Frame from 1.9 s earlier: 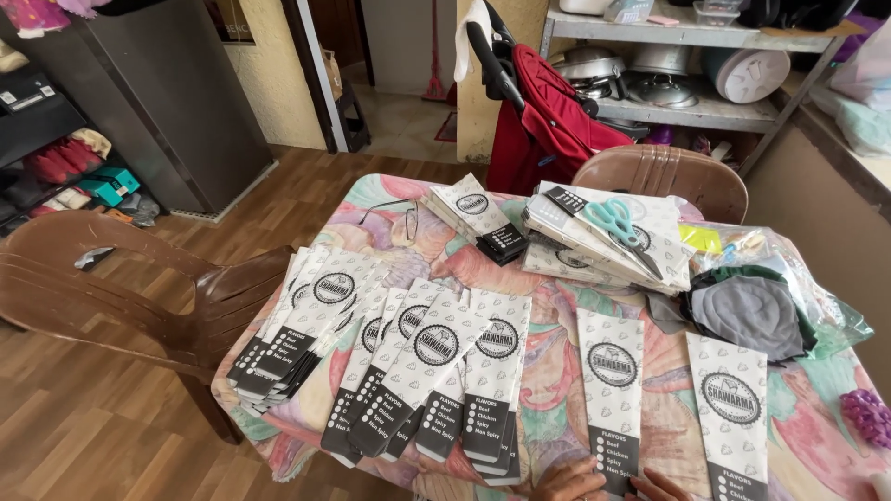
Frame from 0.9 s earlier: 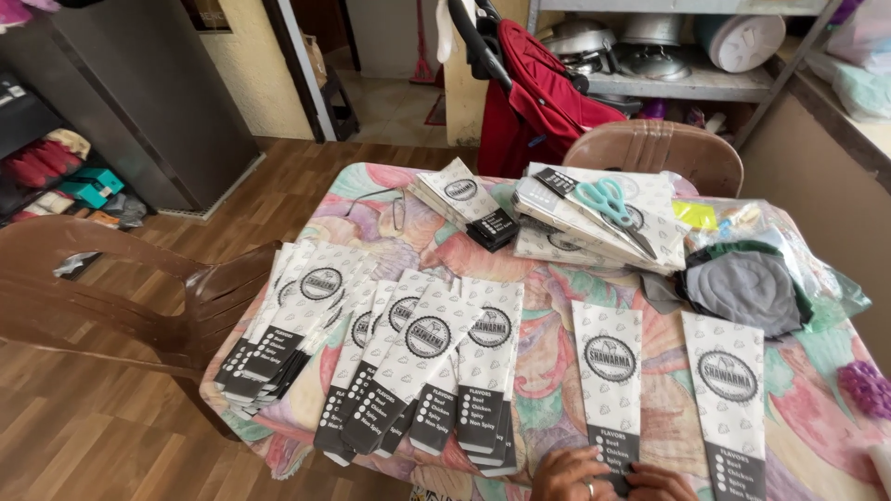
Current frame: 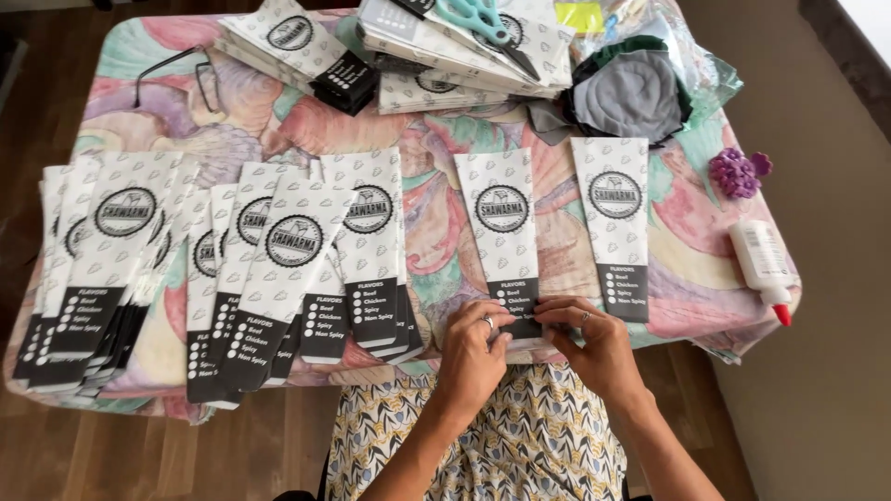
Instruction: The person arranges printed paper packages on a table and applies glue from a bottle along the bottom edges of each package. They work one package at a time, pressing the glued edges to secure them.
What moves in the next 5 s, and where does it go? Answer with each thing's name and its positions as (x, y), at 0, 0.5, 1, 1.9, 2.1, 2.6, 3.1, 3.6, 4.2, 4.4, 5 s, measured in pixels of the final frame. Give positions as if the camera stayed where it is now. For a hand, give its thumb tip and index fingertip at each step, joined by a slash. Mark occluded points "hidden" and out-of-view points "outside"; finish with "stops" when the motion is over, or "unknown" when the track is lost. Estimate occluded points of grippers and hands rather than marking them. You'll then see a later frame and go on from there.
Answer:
white and black shawarma paper package: (615, 227) (676, 231) (685, 232) (677, 231) stops
white and black shawarma paper package: (504, 239) (574, 241) (616, 234) (625, 235) stops
white and black shawarma paper package: (370, 242) (370, 242) (370, 242) (370, 242) (373, 247) (481, 240) (482, 244) (483, 245) (560, 239) (574, 237) (577, 239)
left hand: (509, 336)/(511, 322) (582, 335)/(586, 308) (628, 329)/(631, 303) (472, 315)/(493, 296) (405, 351)/(407, 295) (483, 344)/(482, 322) (492, 359)/(496, 347) (483, 343)/(491, 331) (559, 331)/(575, 318) (575, 336)/(588, 323) (422, 346)/(427, 301)
right hand: (544, 330)/(536, 321) (673, 320)/(673, 305) (693, 321)/(693, 304) (690, 330)/(695, 315) (593, 340)/(591, 317) (503, 365)/(497, 331) (515, 355)/(508, 347) (516, 340)/(514, 334) (631, 329)/(635, 305) (633, 326)/(635, 307) (545, 335)/(545, 314)

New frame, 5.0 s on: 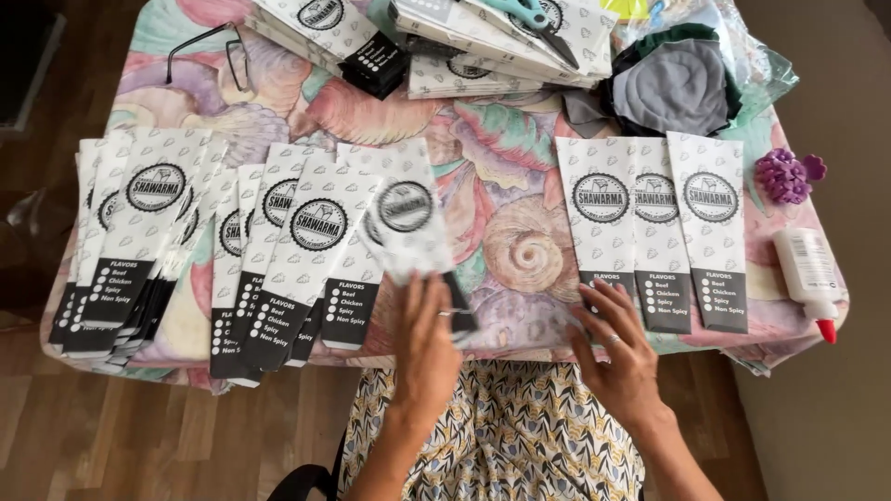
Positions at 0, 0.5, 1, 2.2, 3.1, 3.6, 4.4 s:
white and black shawarma paper package: (414, 237) (499, 236) (496, 233) (503, 239) (531, 242) stops
white and black shawarma paper package: hidden (445, 214) (444, 213) (451, 218) (464, 254) (461, 250) (454, 254)
left hand: (439, 332)/(447, 288) (504, 313)/(492, 282) (504, 310)/(494, 263) (512, 290)/(511, 269) (498, 306)/(480, 272) (530, 348)/(538, 329) (528, 339)/(528, 338)
right hand: (567, 330)/(569, 308) (521, 355)/(526, 309) (529, 357)/(531, 318) (544, 344)/(533, 322) (526, 354)/(541, 312) (548, 357)/(547, 333) (545, 342)/(550, 339)

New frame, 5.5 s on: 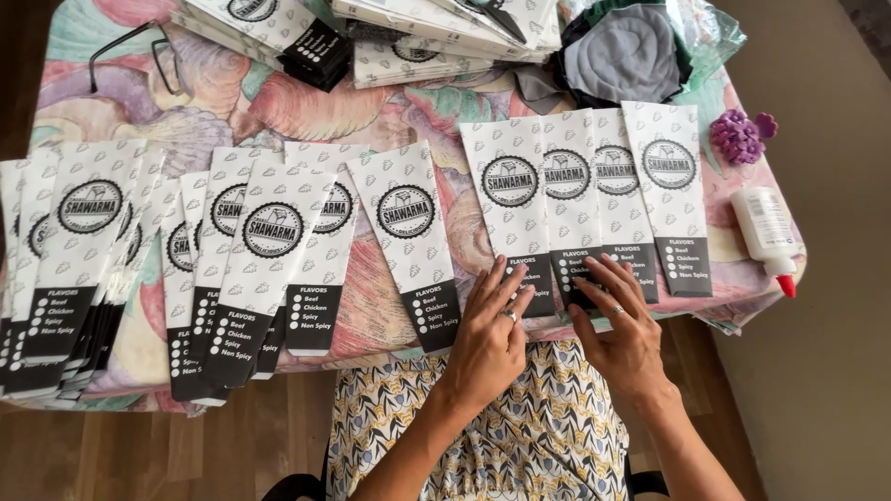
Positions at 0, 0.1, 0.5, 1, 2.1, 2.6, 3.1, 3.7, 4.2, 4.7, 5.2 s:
white and black shawarma paper package: (415, 244) (409, 241) (447, 223) (451, 220) stops
white and black shawarma paper package: (323, 255) (323, 255) (323, 255) (323, 255) (323, 255) (325, 249) (393, 224) (387, 218) (393, 219) (393, 225) (379, 228)
white and black shawarma paper package: (259, 263) (259, 263) (259, 263) (259, 263) (259, 263) (259, 263) (259, 263) (259, 263) (259, 263) (259, 263) (280, 259)
left hand: (513, 324)/(529, 299) (473, 326)/(483, 304) (469, 314)/(477, 289) (487, 319)/(480, 303) (464, 319)/(470, 310) (346, 319)/(350, 279) (442, 286)/(428, 262) (429, 327)/(427, 305) (423, 328)/(423, 315) (410, 321)/(417, 307) (320, 304)/(307, 253)
right hand: (572, 305)/(572, 280) (559, 308)/(553, 288) (513, 315)/(510, 301) (514, 315)/(510, 300) (494, 317)/(492, 314) (491, 307)/(482, 305) (493, 312)/(472, 290) (462, 319)/(442, 306) (442, 326)/(431, 316) (447, 317)/(435, 310) (450, 311)/(421, 300)

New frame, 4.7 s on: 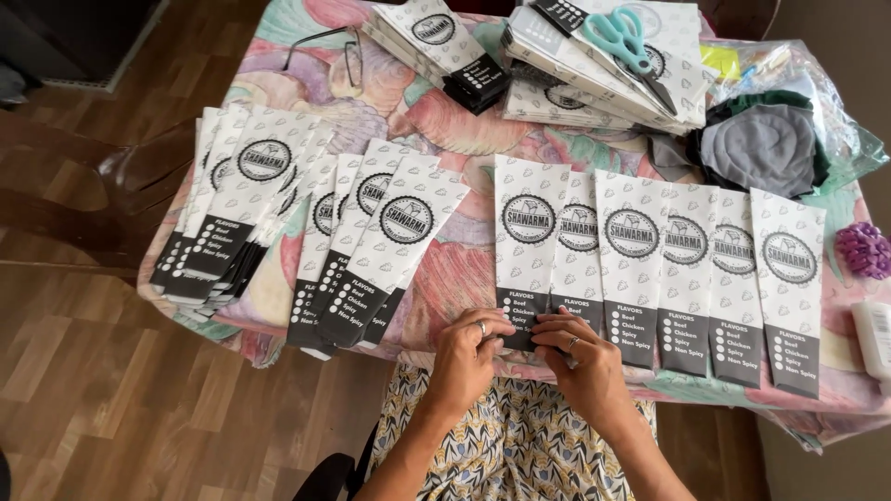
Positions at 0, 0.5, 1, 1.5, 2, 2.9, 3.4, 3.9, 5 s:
white and black shawarma paper package: (386, 252) (422, 254) (460, 262) (397, 250) (397, 250) (413, 257) (476, 240) stops
bunch of shawarma paper packages: (347, 227) (347, 227) (358, 240) (382, 233) (338, 211) (307, 205) (327, 227) (336, 233) (336, 233)
left hand: (499, 343)/(511, 332) (428, 304)/(438, 254) (438, 252)/(392, 219) (383, 246)/(352, 219) (325, 224)/(326, 217) (320, 213)/(322, 231) (379, 231)/(358, 210) (480, 323)/(479, 291) (461, 335)/(459, 327)
right hand: (538, 349)/(530, 339) (542, 345)/(519, 327) (544, 351)/(524, 331) (542, 339)/(524, 330) (556, 339)/(513, 313) (410, 250)/(423, 211) (489, 232)/(532, 189) (532, 338)/(525, 322) (477, 337)/(478, 338)

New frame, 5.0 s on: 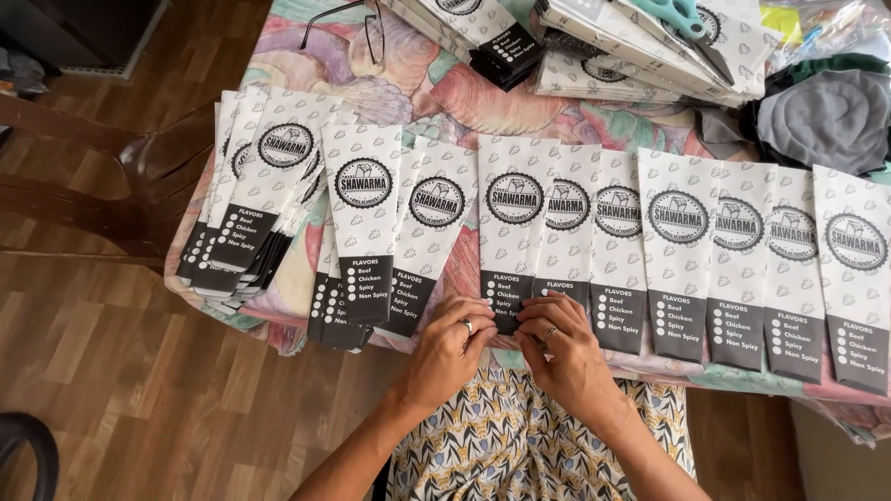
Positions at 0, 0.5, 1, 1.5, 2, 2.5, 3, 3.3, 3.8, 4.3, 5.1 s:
white and black shawarma paper package: (511, 232) (510, 227) (512, 227) (509, 230) (490, 236) stops
white and black shawarma paper package: (425, 235) (425, 235) (425, 235) (425, 235) (431, 240) (465, 231) (463, 234) (463, 233) (456, 227) (448, 225) (448, 225)
bunch of shawarma paper packages: (363, 224) (363, 224) (363, 224) (363, 224) (363, 224) (363, 224) (363, 224) (363, 224) (363, 224) (367, 226) (262, 153)
left hand: (496, 330)/(493, 321) (487, 339)/(492, 332) (491, 330)/(489, 327) (496, 324)/(493, 317) (454, 310)/(473, 292) (480, 319)/(499, 270) (457, 340)/(459, 332) (458, 326)/(456, 329) (432, 316)/(440, 306) (385, 278)/(330, 253) (269, 199)/(253, 176)
right hand: (515, 333)/(516, 334) (519, 340)/(516, 338) (521, 333)/(518, 332) (522, 333)/(524, 330) (533, 337)/(519, 325) (532, 339)/(509, 316) (470, 344)/(474, 336) (476, 334)/(478, 337) (472, 328)/(463, 317) stops

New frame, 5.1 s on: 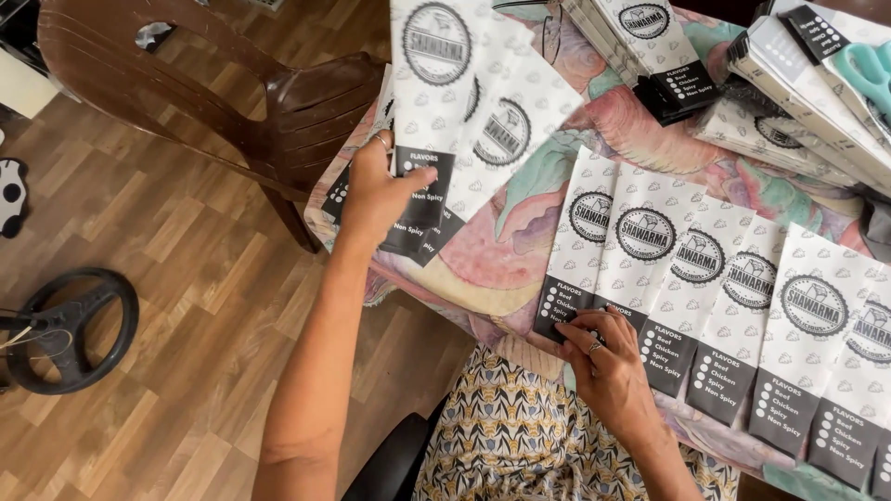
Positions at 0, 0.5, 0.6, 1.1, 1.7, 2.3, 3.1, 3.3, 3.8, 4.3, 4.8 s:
bunch of shawarma paper packages: (445, 132) (462, 156) (471, 167) (421, 143) (400, 153) stops
white and black shawarma paper package: hidden (520, 187) (529, 194) (508, 207) (512, 210) (497, 211) (492, 192) stops
white and black shawarma paper package: hidden hidden hidden hidden hidden (526, 282) (542, 219) (539, 220) stops
left hand: (434, 174)/(426, 149) (468, 193)/(460, 180) (485, 203)/(475, 190) (427, 183)/(417, 190) (436, 201)/(395, 176) (515, 246)/(485, 193) (489, 248)/(502, 231) (495, 268)/(499, 260) (497, 307)/(502, 304) (501, 298)/(500, 298) (444, 282)/(447, 265)
right hand: (566, 345)/(560, 328) (538, 304)/(550, 266) (525, 268)/(543, 231) (520, 280)/(537, 242) (521, 283)/(538, 249) (514, 282)/(534, 252) (524, 271)/(530, 252) (542, 274)/(543, 274) (511, 318)/(516, 318) (519, 314)/(523, 317) (521, 318)/(519, 310)

